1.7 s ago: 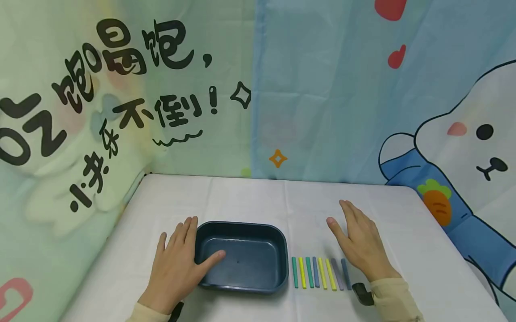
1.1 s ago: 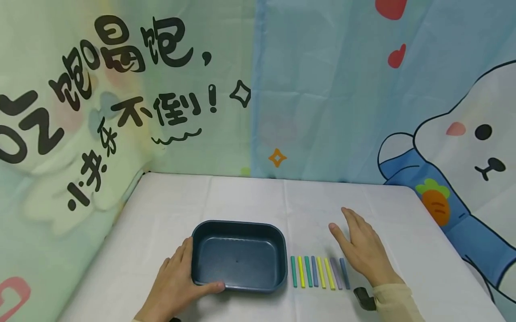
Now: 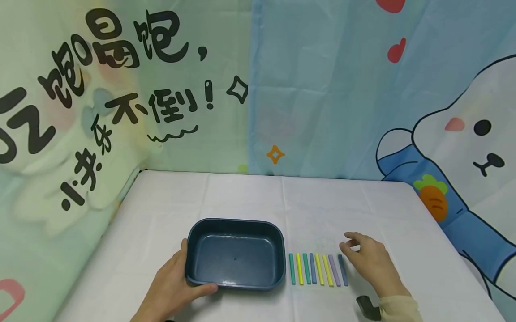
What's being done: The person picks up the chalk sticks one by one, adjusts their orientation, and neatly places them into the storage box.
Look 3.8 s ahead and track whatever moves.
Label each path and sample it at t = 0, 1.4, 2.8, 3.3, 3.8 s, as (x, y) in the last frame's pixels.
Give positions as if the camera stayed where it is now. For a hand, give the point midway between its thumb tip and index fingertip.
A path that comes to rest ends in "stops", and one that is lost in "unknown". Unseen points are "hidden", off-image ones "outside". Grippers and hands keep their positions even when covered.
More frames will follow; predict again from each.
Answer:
blue chalk stick: (343, 270) (343, 273) (324, 253) (307, 244) (286, 243)
right hand: (354, 234) (353, 255) (336, 235) (323, 226) (303, 226)

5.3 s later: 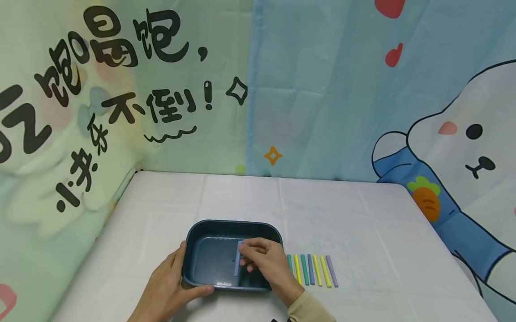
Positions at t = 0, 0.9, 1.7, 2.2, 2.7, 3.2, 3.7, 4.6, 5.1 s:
blue chalk stick: (238, 259) (217, 251) (212, 257) stops
right hand: (258, 238) (239, 233) (234, 239) (234, 242) (236, 242) (236, 243) (238, 239) (257, 233) (275, 231)

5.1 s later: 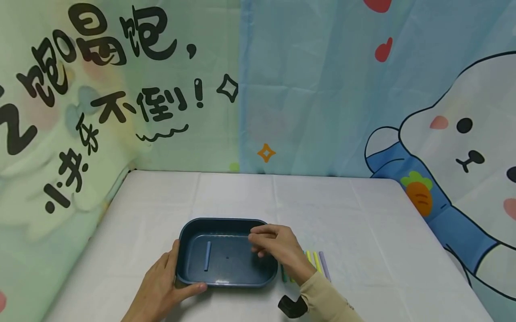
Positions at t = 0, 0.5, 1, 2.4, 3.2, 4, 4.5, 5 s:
purple chalk stick: (325, 266) (325, 266) (325, 266) (325, 266) (324, 267) (324, 265) (319, 260) (308, 250)
right hand: (267, 228) (288, 224) (307, 224) (338, 250) (335, 252) (336, 250) (332, 244) (323, 235)

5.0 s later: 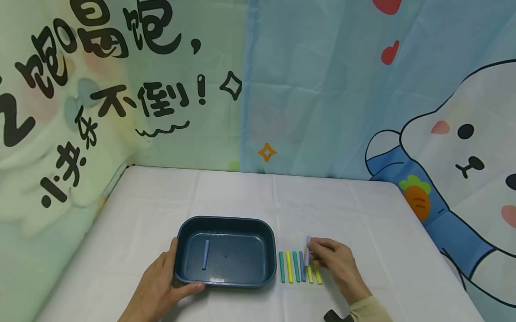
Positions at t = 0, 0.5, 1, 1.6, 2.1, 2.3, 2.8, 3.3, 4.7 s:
purple chalk stick: (307, 251) (292, 244) (267, 241) (243, 242) (234, 239) (226, 239) (212, 240) (211, 249) (209, 255)
right hand: (322, 236) (309, 228) (285, 226) (263, 226) (254, 224) (248, 224) (235, 226) (232, 236) (232, 237)

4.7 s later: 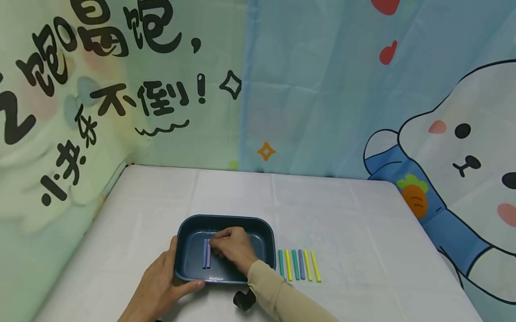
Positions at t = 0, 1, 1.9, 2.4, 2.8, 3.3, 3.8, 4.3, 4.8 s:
yellow chalk stick: (316, 267) (316, 267) (316, 267) (316, 267) (317, 267) (316, 264) (313, 256) (304, 242) (294, 232)
right hand: (232, 236) (279, 224) (330, 244) (329, 252) (328, 253) (328, 249) (325, 240) (319, 228) (312, 218)

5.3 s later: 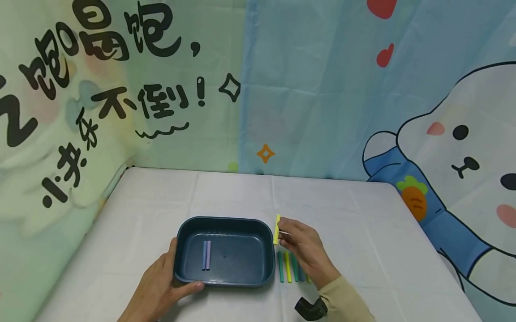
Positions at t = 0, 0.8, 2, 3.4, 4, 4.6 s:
yellow chalk stick: (277, 230) (239, 236) (214, 253) stops
right hand: (294, 217) (258, 222) (234, 241) (250, 241) (277, 235) (316, 235)

